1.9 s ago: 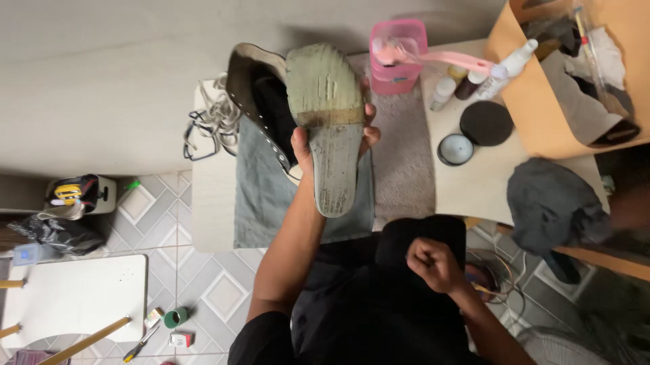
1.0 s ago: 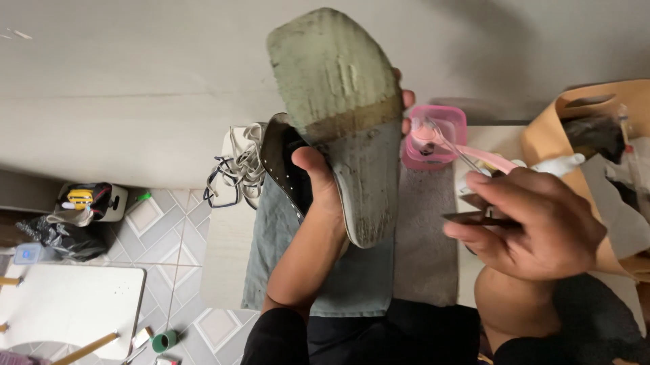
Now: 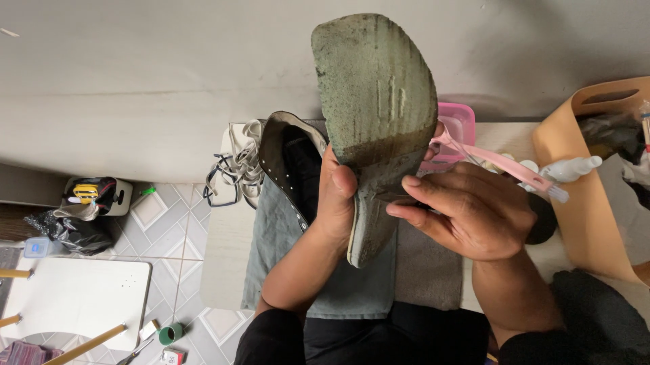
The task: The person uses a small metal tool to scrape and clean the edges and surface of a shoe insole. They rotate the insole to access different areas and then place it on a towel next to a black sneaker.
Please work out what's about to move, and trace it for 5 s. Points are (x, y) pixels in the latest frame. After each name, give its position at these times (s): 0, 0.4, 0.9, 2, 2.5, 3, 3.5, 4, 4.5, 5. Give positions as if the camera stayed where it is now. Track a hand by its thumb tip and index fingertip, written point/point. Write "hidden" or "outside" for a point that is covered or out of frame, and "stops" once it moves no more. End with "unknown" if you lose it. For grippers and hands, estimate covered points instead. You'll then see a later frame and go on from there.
grey-green Converse insole: (378, 140) (377, 137) (377, 138) (383, 141) (375, 137) (382, 142) (377, 142) (341, 136) (318, 139) (328, 122)
small metal thread snips: (401, 201) (402, 197) (405, 195) (396, 190) (478, 183) (393, 188) (390, 188) (462, 154) (449, 182) (473, 161)
left hand: (341, 180)/(407, 113) (333, 164)/(421, 123) (344, 172)/(404, 118) (352, 179)/(406, 129) (338, 165)/(407, 113) (311, 151)/(400, 102) (290, 146)/(397, 94) (270, 146)/(393, 91) (251, 155)/(349, 83) (314, 154)/(303, 115)
right hand: (393, 204)/(414, 182) (389, 201)/(410, 178) (390, 196)/(411, 173) (389, 198)/(413, 180) (452, 196)/(481, 159) (386, 200)/(406, 179) (382, 197)/(406, 182) (462, 186)/(438, 144) (402, 195)/(436, 194) (416, 179)/(468, 177)

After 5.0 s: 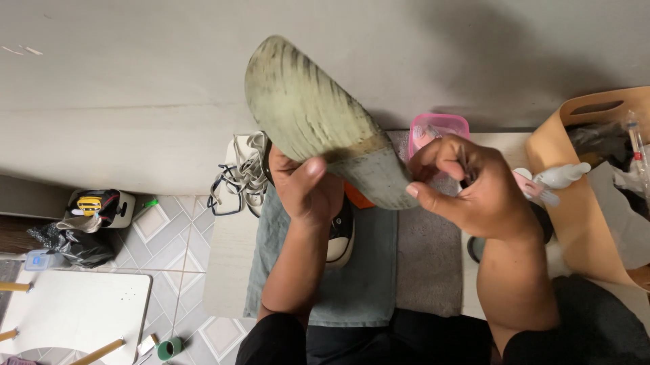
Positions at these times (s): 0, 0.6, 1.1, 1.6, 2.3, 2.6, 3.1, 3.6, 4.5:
grey-green Converse insole: (330, 132) (385, 136) (393, 131) (454, 95) (286, 119) (370, 83) (371, 174) (361, 170) (369, 183)
small metal thread snips: (466, 167) (499, 170) (515, 173) (544, 192) (485, 208) (516, 194) (508, 219) (517, 182) (471, 212)
left hand: (317, 161)/(307, 125) (383, 170)/(361, 190) (392, 169)/(376, 166) (453, 191)/(424, 122) (343, 216)/(360, 108) (392, 162)/(378, 160) (402, 194)/(426, 141) (400, 157)/(418, 153) (398, 208)/(417, 183)
right hand: (413, 185)/(462, 182) (432, 170)/(487, 180) (437, 169)/(499, 186) (459, 151)/(513, 177) (401, 225)/(475, 209) (428, 173)/(505, 187) (428, 218)/(492, 200) (533, 209)/(474, 176) (471, 228)/(448, 193)

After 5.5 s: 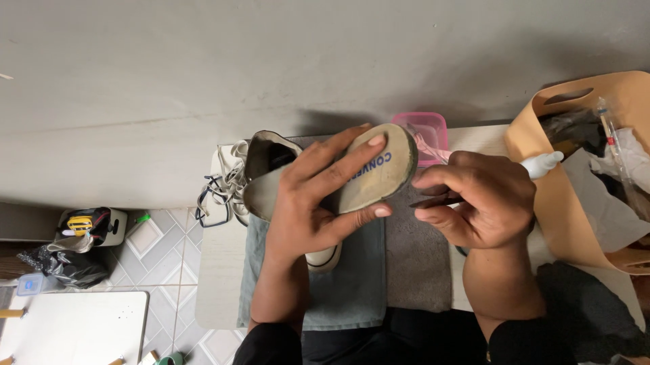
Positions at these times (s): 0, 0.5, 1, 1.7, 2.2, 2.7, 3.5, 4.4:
grey-green Converse insole: (345, 182) (351, 168) (378, 216) (383, 215) (384, 216) (384, 217) (385, 217) (376, 228)
small metal thread snips: (437, 200) (480, 163) (461, 167) (413, 187) (410, 186) (410, 188) (412, 187) (420, 200)
left hand: (389, 209)/(376, 143) (396, 176)/(390, 132) (373, 178)/(354, 161) (377, 200)/(356, 180) (379, 200)/(354, 178) (379, 202)/(354, 177) (379, 200)/(356, 178) (315, 174)/(307, 163)
right hand: (423, 211)/(422, 177) (424, 164)/(445, 171) (467, 184)/(430, 162) (420, 202)/(391, 161) (419, 203)/(391, 169) (418, 204)/(394, 172) (420, 198)/(398, 169) (417, 216)/(397, 180)

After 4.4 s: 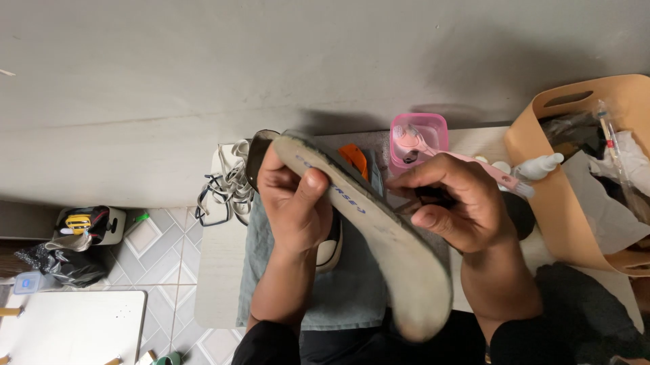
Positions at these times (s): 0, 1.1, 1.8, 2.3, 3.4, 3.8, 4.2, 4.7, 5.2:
grey-green Converse insole: (378, 228) (378, 241) (372, 239) (365, 238) (357, 235) (354, 231) (350, 228) (351, 223) (349, 221)
small metal thread snips: (421, 201) (408, 205) (420, 211) (410, 225) (406, 217) (426, 217) (411, 224) (408, 224) (417, 233)
left hand: (317, 174)/(309, 162) (336, 166)/(334, 157) (326, 162)/(328, 155) (324, 158)/(326, 152) (317, 154)/(317, 151) (310, 151)/(313, 147) (305, 147)/(308, 145) (303, 142)/(306, 139) (298, 142)/(302, 138)
right hand: (419, 216)/(399, 180) (403, 219)/(402, 189) (413, 232)/(402, 203) (402, 243)/(395, 213) (400, 233)/(398, 209) (419, 235)/(413, 206) (403, 238)/(399, 218) (405, 238)/(402, 217) (406, 248)/(403, 230)

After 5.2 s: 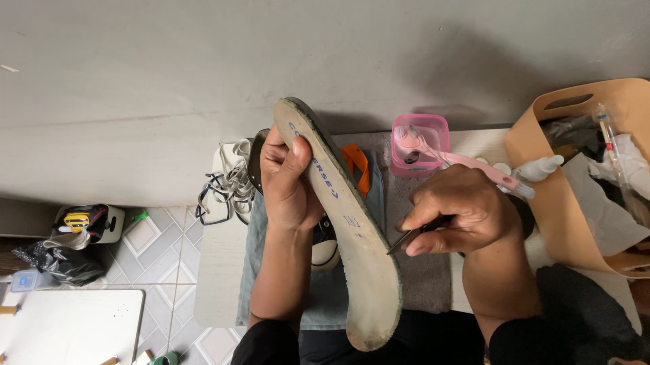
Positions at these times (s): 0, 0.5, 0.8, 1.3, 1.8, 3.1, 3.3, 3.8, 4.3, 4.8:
grey-green Converse insole: (349, 220) (343, 206) (335, 196) (330, 188) (324, 181) (308, 127) (318, 132) (415, 157) (367, 164) (377, 178)
small metal thread snips: (416, 233) (415, 228) (412, 227) (407, 232) (405, 237) (462, 164) (471, 147) (551, 137) (558, 160) (473, 147)
left hand: (300, 141)/(303, 138) (285, 129)/(291, 124) (267, 117)/(279, 119) (261, 112)/(275, 115) (255, 102)/(267, 108) (212, 128)/(204, 113) (221, 130)/(209, 113) (399, 199)/(370, 133) (350, 141)/(332, 158) (358, 163)/(347, 164)
right hand: (406, 248)/(403, 229) (407, 240)/(406, 222) (406, 240)/(404, 218) (399, 240)/(398, 226) (400, 247)/(396, 231) (393, 174)/(454, 174) (419, 151)/(470, 160) (451, 143)/(522, 161) (524, 176)/(529, 189) (420, 148)/(430, 162)

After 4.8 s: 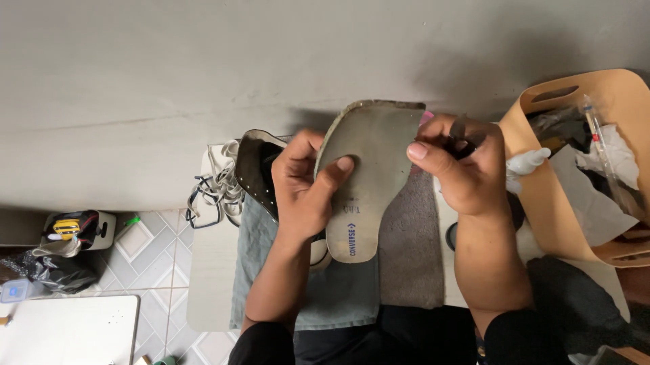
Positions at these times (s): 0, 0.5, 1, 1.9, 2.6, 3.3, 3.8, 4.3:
grey-green Converse insole: (366, 174) (376, 177) (353, 187) (335, 199) (334, 199) (332, 195) (329, 210) (332, 224)
small metal thread snips: (459, 140) (452, 149) (448, 179) (413, 210) (398, 203) (458, 215) (423, 229) (381, 231)
left hand: (345, 160)/(334, 161) (362, 167)/(352, 138) (384, 193)/(352, 150) (356, 190)/(324, 144) (351, 189)/(320, 142) (345, 179)/(312, 133) (327, 186)/(311, 131) (330, 188)/(324, 134)
right hand: (407, 142)/(418, 156) (403, 155)/(410, 161) (435, 198)/(427, 143) (409, 230)/(407, 188) (392, 218)/(402, 189) (450, 236)/(443, 190) (406, 247)/(407, 193) (374, 249)/(375, 210)

